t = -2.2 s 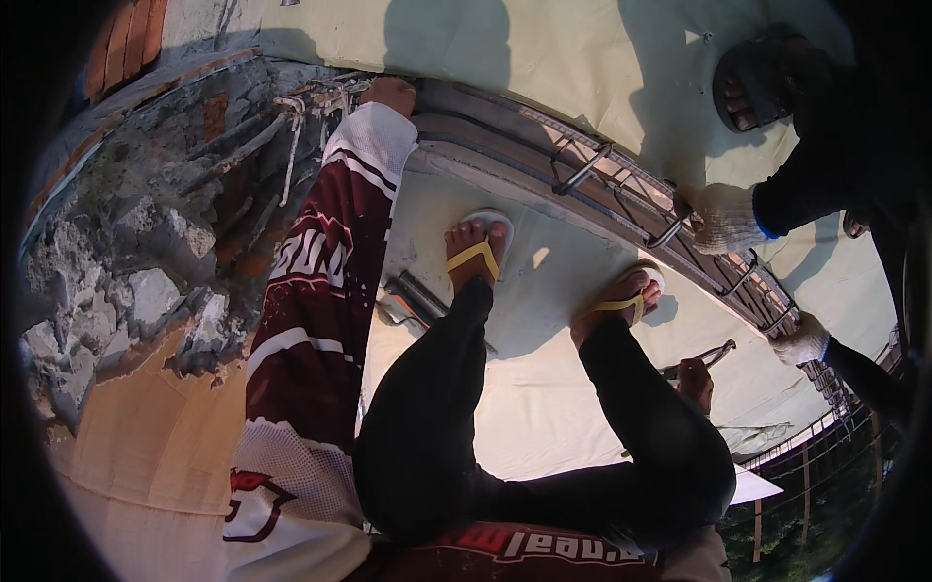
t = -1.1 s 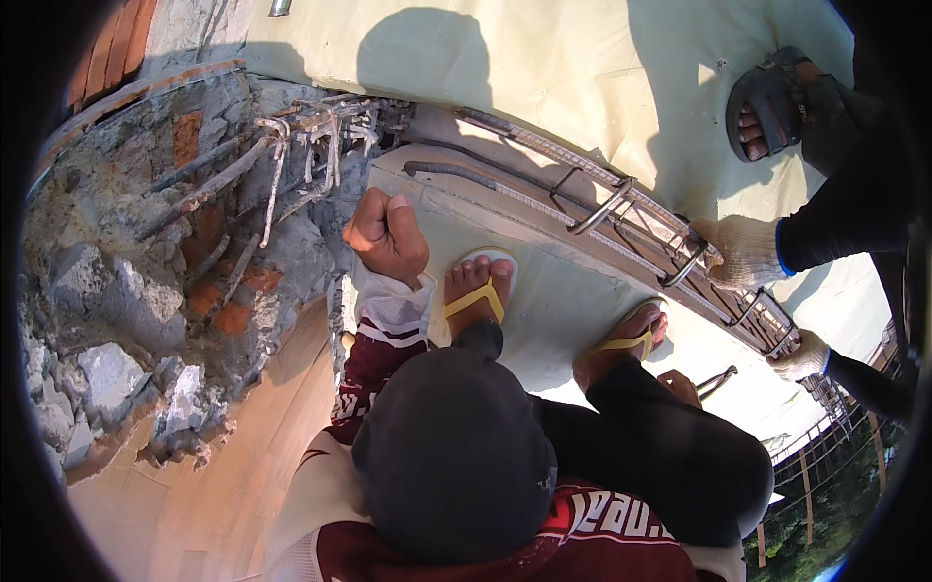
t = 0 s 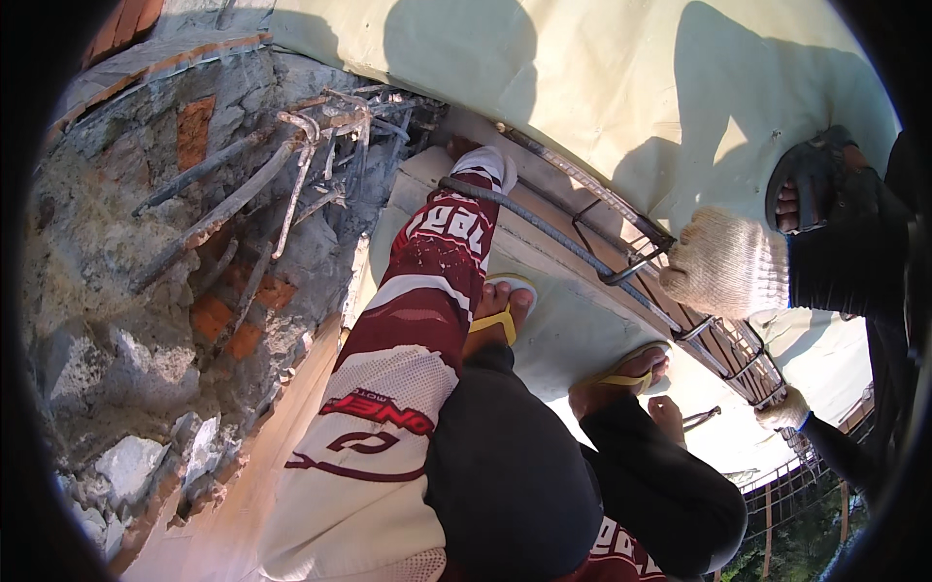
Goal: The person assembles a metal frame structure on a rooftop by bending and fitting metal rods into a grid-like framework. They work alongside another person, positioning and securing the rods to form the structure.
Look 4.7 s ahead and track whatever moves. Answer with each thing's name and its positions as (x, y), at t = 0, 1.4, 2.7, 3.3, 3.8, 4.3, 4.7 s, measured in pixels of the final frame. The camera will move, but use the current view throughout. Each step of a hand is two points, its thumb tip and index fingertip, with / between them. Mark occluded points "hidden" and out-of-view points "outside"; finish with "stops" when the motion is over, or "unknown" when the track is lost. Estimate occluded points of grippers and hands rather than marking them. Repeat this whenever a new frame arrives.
left hand: (501, 175)/(495, 172) (526, 187)/(520, 184) (541, 207)/(511, 174) (559, 199)/(521, 183) (537, 244)/(529, 220) (557, 331)/(570, 298) (559, 326)/(569, 297)
right hand: (652, 403)/(651, 405) (656, 391)/(655, 390) (648, 387)/(645, 388) (649, 383)/(644, 384) (650, 380)/(646, 383) (653, 378)/(650, 380) (658, 377)/(654, 379)

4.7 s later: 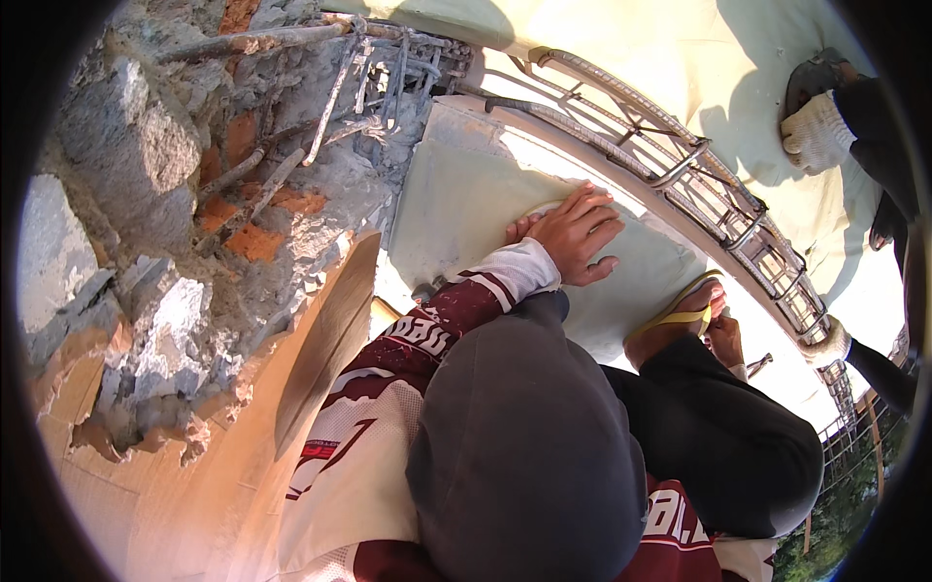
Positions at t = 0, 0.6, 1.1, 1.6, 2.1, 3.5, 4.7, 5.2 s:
long steel pipe: outside outside outside outside outside (729, 21) (692, 198) (723, 181)
left hand: (612, 260)/(619, 225) (609, 260)/(615, 225) (603, 261)/(612, 229) (607, 259)/(615, 228) outside (785, 120)/(775, 136) (753, 270)/(756, 256) (685, 174)/(694, 155)
right hand: (706, 326)/(703, 329) (703, 329)/(700, 332) (702, 326)/(699, 334) (700, 323)/(697, 330) (695, 323)/(692, 329) (838, 167)/(803, 144) (839, 459)/(848, 451) (882, 387)/(895, 384)

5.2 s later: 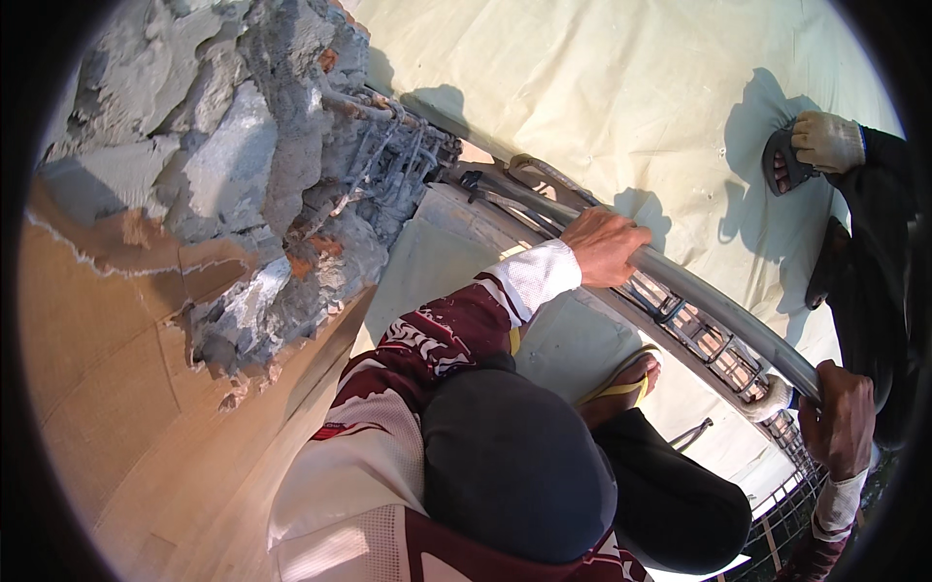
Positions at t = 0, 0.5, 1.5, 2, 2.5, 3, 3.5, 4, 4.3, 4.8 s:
long steel pipe: (652, 265) (648, 268) (676, 284) (660, 294) (645, 273) (665, 287) (660, 280) (671, 286) (651, 225) (875, 335)
left hand: (624, 261)/(633, 246) (616, 263)/(623, 249) (653, 290)/(659, 267) (653, 300)/(669, 283) (726, 368)/(739, 339) (737, 354)/(740, 343) (734, 355)/(737, 345) (774, 398)/(770, 385) (793, 345)/(793, 317) (825, 283)/(810, 229)
right hand: (814, 403)/(828, 395) (791, 402)/(805, 393) (794, 392)/(805, 382) (774, 391)/(779, 384) (778, 389)/(786, 382) (785, 468)/(784, 407) (853, 441)/(840, 430) (868, 445)/(848, 441) unknown

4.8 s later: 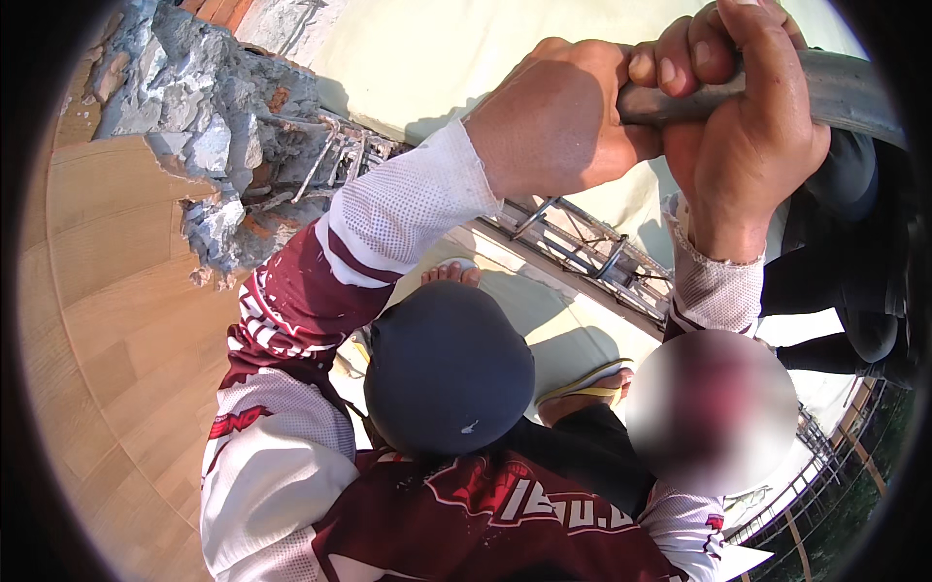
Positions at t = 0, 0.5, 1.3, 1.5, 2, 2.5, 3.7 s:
long steel pipe: (648, 105) (704, 162) (517, 191) (417, 116) (680, 157) (656, 229) hidden
left hand: (680, 150)/(652, 111) (710, 219)/(707, 164) (689, 312)/(692, 281) (647, 199)/(647, 164) (693, 169)/(677, 117) (678, 211)/(667, 167) (643, 35)/outside
right hand: (779, 22)/(756, 47) (874, 162)/(829, 181) (907, 351)/(859, 341) unknown

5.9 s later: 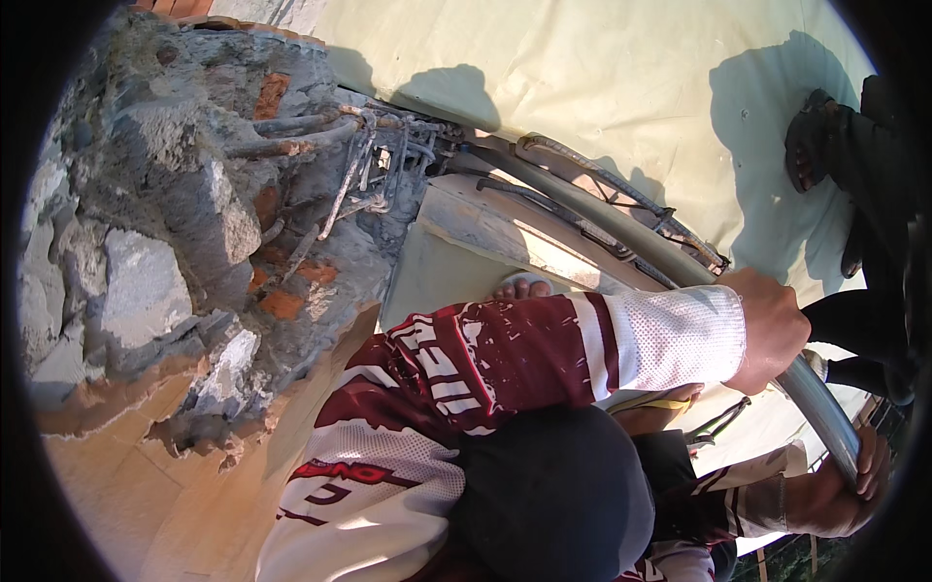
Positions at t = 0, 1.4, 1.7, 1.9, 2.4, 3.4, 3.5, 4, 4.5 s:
long steel pipe: (677, 263) (688, 276) (675, 267) (661, 259) (647, 241) (716, 285) (713, 288) (712, 281) (688, 258)
left hand: (750, 362)/(752, 342) (747, 319)/(752, 311) (736, 307)/(739, 301) (722, 293)/(727, 290) (701, 284)/(703, 282) (688, 298)/(687, 274) (691, 289)/(689, 264) (682, 283)/(689, 255) (693, 277)/(688, 259)

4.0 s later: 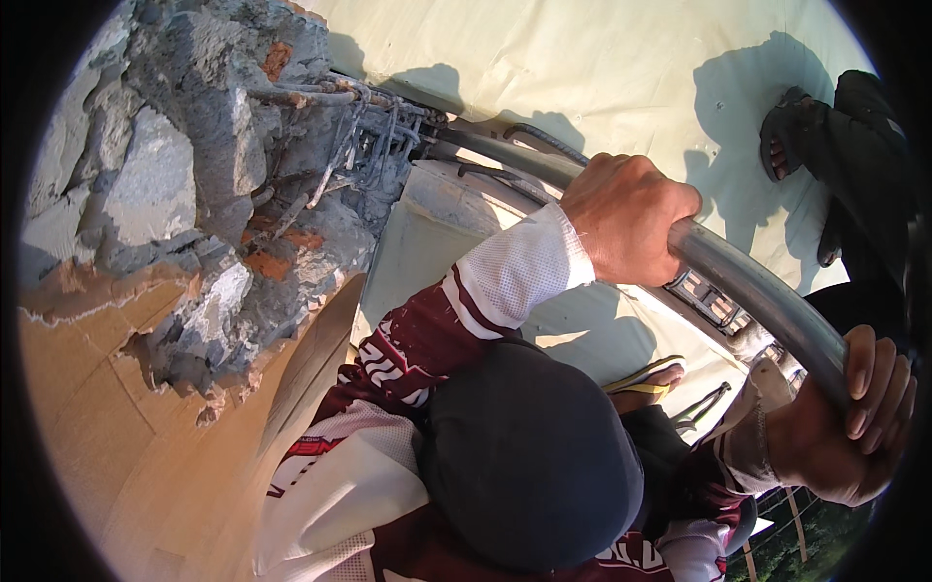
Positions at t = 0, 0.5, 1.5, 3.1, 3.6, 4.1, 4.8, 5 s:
long steel pipe: (687, 240) (663, 232) (681, 246) (697, 243) (703, 229) (708, 245) (772, 316) (791, 313)
left hand: (659, 249)/(665, 223) (668, 252)/(663, 236) (700, 254)/(700, 243) (695, 238)/(699, 227) (697, 230)/(694, 216) (700, 273)/(698, 235) (796, 394)/(811, 356) (791, 413)/(805, 376)

